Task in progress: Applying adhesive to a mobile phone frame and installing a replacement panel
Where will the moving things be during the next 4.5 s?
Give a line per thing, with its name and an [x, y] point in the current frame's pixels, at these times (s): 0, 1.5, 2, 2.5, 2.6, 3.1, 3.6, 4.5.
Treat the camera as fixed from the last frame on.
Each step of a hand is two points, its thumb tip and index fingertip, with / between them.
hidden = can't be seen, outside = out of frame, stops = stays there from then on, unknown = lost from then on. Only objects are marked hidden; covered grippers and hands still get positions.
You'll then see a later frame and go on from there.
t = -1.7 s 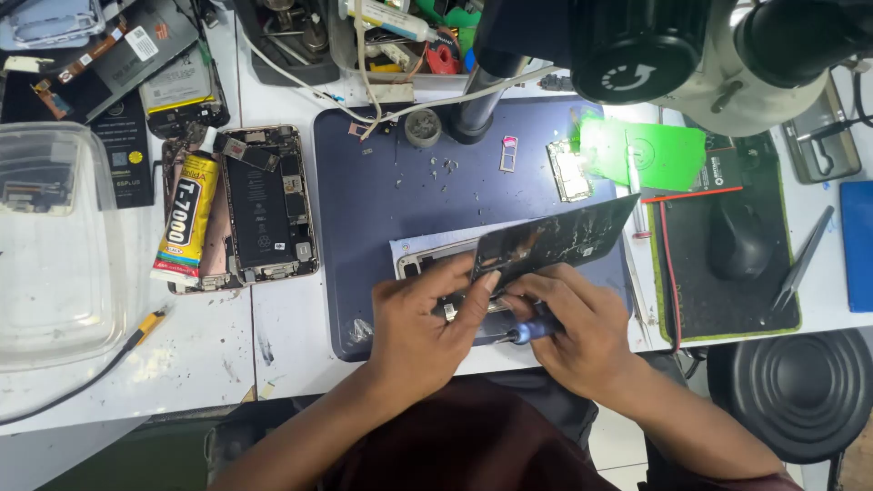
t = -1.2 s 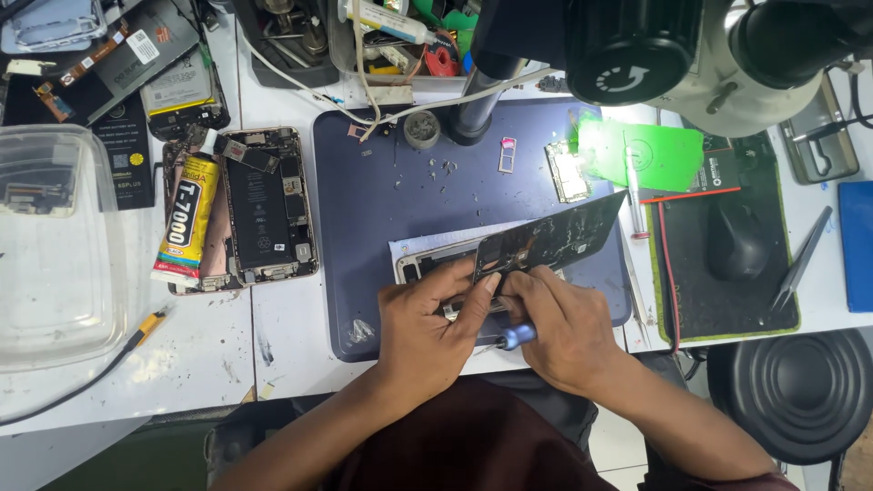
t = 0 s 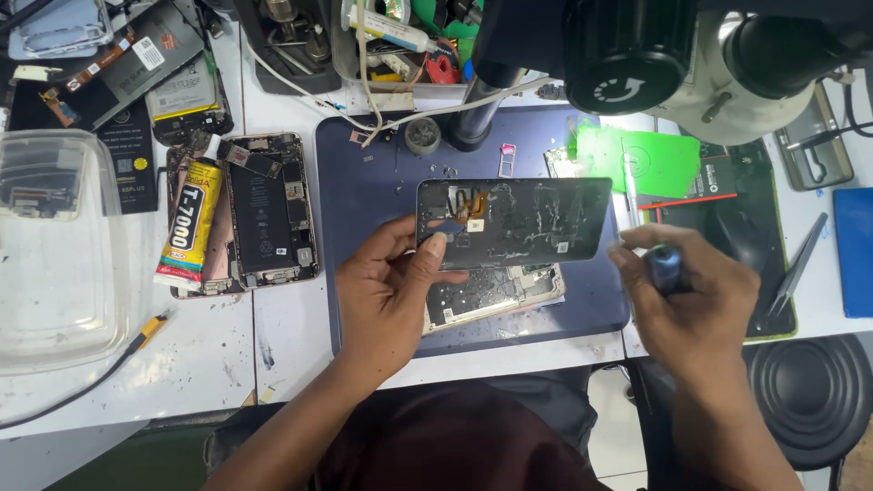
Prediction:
black phone back panel: [513, 222] [506, 239] [529, 259] [535, 260] [535, 259] [521, 248] [508, 234] [512, 235]
blue-handled precision knife: [664, 265] [530, 300] [526, 336] [541, 324] [550, 316] [580, 340] [542, 291] [534, 295]
left hand: [439, 246]/[443, 219] [459, 260]/[461, 241] [486, 284]/[491, 265] [492, 293]/[496, 269] [494, 294]/[495, 267] [479, 285]/[478, 259] [460, 269]/[461, 245] [462, 268]/[465, 252]
right hand: [620, 248]/[629, 239] [521, 304]/[532, 300] [525, 296]/[518, 294] [519, 305]/[521, 303] [520, 304]/[525, 308] [532, 345]/[534, 351] [533, 301]/[551, 295] [528, 305]/[543, 299]

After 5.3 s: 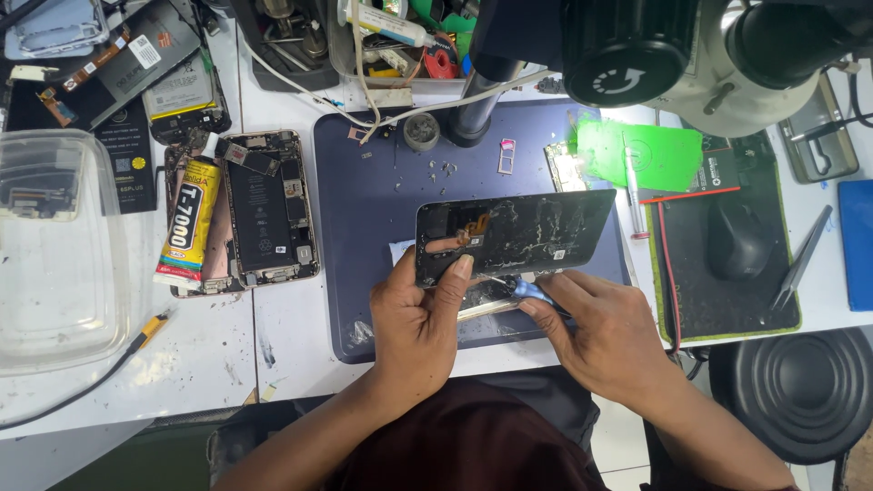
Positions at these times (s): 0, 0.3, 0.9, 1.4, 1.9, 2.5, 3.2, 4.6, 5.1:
black phone back panel: [514, 236] [512, 235] [531, 255] [529, 249] [515, 248] [493, 234] [475, 238] [359, 196] [363, 234]
blue-handled precision knife: [535, 293] [533, 307] [528, 313] [555, 315] [669, 252] [641, 265] [614, 277] [785, 157] [708, 186]
left hand: [465, 264]/[467, 244] [465, 263]/[464, 245] [488, 284]/[493, 267] [487, 286]/[485, 259] [474, 264]/[459, 238] [500, 284]/[480, 277] [493, 295]/[479, 274] [380, 229]/[372, 242] [357, 248]/[344, 192]
right hand: [527, 305]/[547, 303] [524, 318]/[538, 312] [542, 304]/[514, 289] [518, 312]/[523, 316] [611, 251]/[629, 217] [585, 254]/[585, 265] [568, 268]/[558, 265] [786, 160]/[743, 212] [685, 186]/[715, 196]

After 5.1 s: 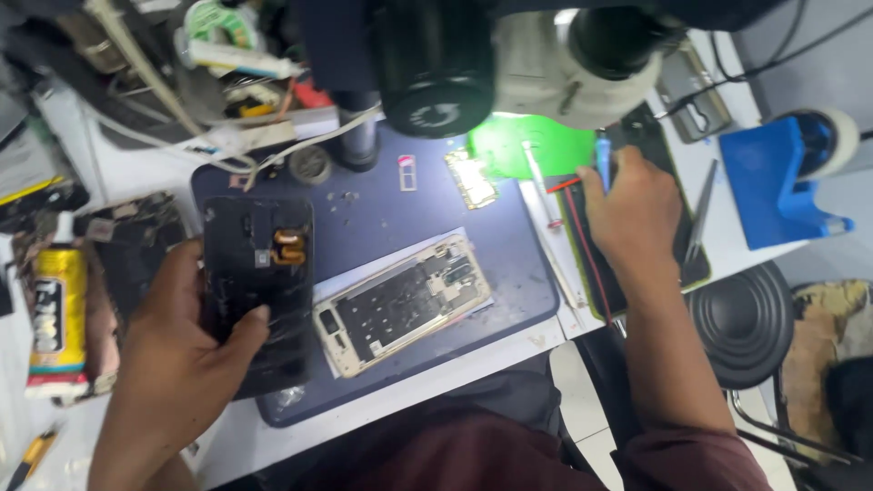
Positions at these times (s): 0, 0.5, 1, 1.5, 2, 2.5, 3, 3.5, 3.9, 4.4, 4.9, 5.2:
black phone back panel: [259, 293] [278, 270] [274, 279] stops
blue-handled precision knife: [604, 166] [568, 210] stops
yellow T-7000 glue tube: [57, 316] [57, 316] [57, 316] [77, 278] [89, 263] [389, 326] [555, 292] [604, 326] [631, 367] [613, 414] [457, 314] [389, 270]
small white glue cap: [64, 226] [64, 226] [64, 226] [61, 227] [58, 228] [219, 356] [425, 351] [446, 377] [476, 411] [505, 442] [486, 427] hidden
left hand: [252, 312]/[227, 252] [271, 290]/[234, 222] [267, 292]/[242, 254] [58, 266]/[21, 241] [87, 279]/[12, 271] [332, 364]/[284, 320] [442, 361]/[413, 348] [484, 424]/[458, 382] [479, 417]/[494, 439] [507, 451]/[512, 472] [489, 433]/[451, 450] [514, 425]/[500, 416]
right hand: [584, 169]/[613, 173] outside [389, 463]/[383, 420] [452, 448]/[416, 411] [472, 379]/[431, 340] [435, 416]/[407, 290] [584, 292]/[517, 257] [669, 349]/[548, 332] [655, 380]/[574, 388] [632, 440]/[621, 438] unknown

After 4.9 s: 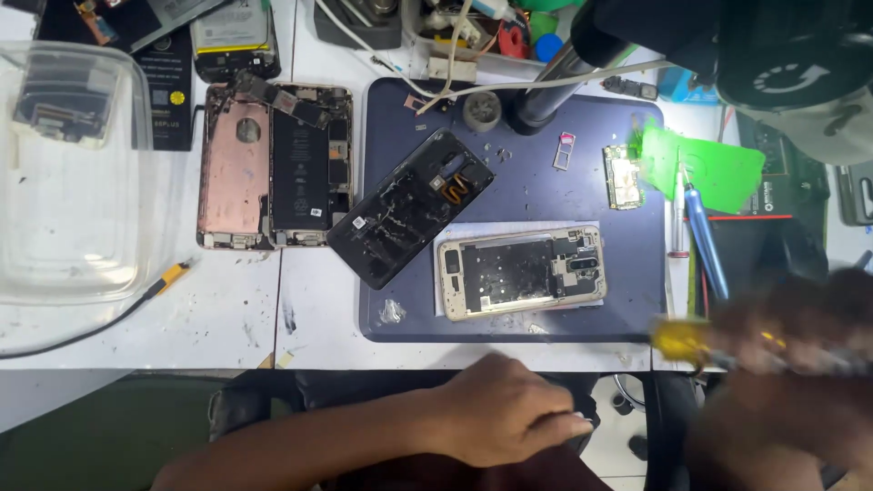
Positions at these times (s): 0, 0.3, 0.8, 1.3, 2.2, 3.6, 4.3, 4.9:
yellow T-7000 glue tube: [634, 309] [546, 232] [488, 219] [480, 220] [476, 208] [500, 187] [499, 186] [515, 180]
left hand: [585, 427]/[533, 429] [580, 433]/[563, 418] [554, 417]/[548, 423] [558, 414]/[550, 419] [557, 414]/[555, 421] [558, 412]/[549, 416] stops

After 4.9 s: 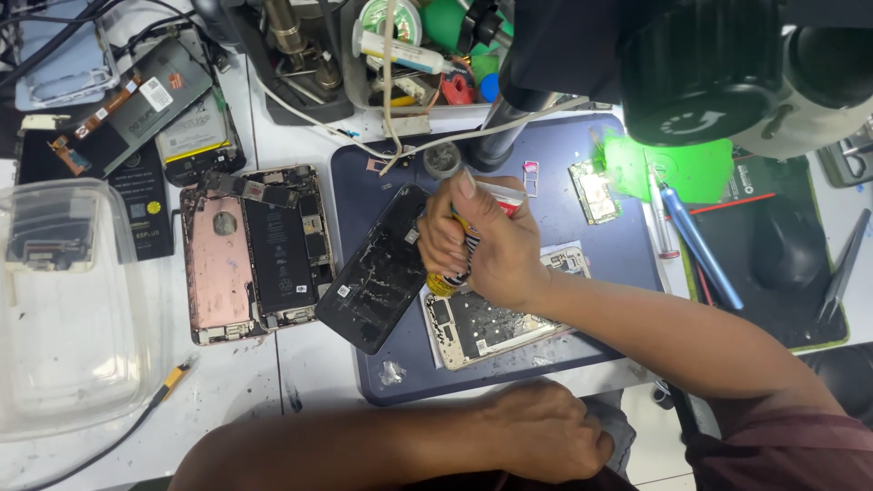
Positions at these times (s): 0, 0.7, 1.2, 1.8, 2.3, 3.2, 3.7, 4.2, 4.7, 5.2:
yellow T-7000 glue tube: [467, 243] [467, 244] [479, 236] [500, 231] [524, 219] [568, 212] [591, 206] [611, 206] [619, 202] [626, 203]
right hand: [457, 183]/[458, 243] [461, 178]/[461, 240] [478, 170]/[472, 234] [506, 161]/[495, 229] [530, 155]/[514, 222] [584, 141]/[561, 209] [609, 137]/[586, 202] [631, 142]/[607, 198] [642, 144]/[617, 195] [648, 141]/[625, 194]

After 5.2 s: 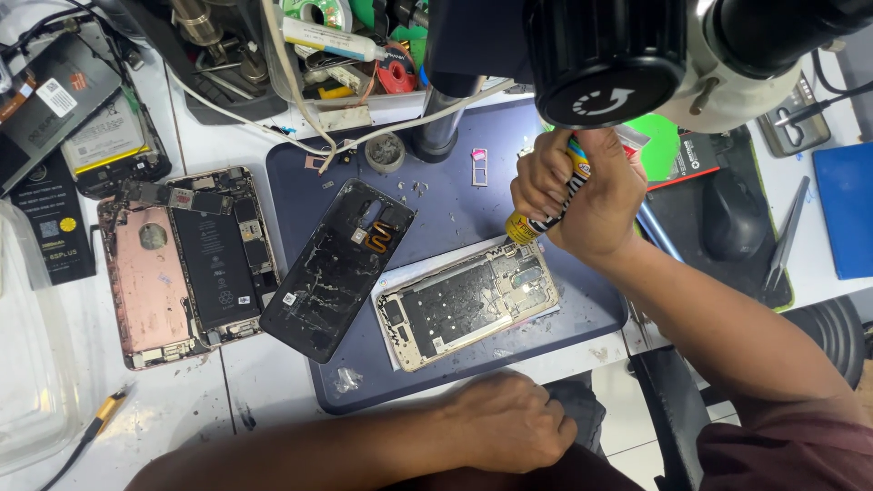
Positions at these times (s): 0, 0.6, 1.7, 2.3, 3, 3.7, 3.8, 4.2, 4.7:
yellow T-7000 glue tube: [570, 188] [587, 183] [608, 182] [628, 204] [639, 235] [647, 254] [647, 250] [638, 247] [631, 223]
right hand: [585, 123]/[570, 178] [607, 122]/[584, 179] [651, 107]/[611, 182] [671, 136]/[622, 202] [691, 171]/[637, 236] [697, 198]/[642, 258] [699, 193]/[641, 252] [693, 186]/[634, 248] [685, 163]/[628, 226]

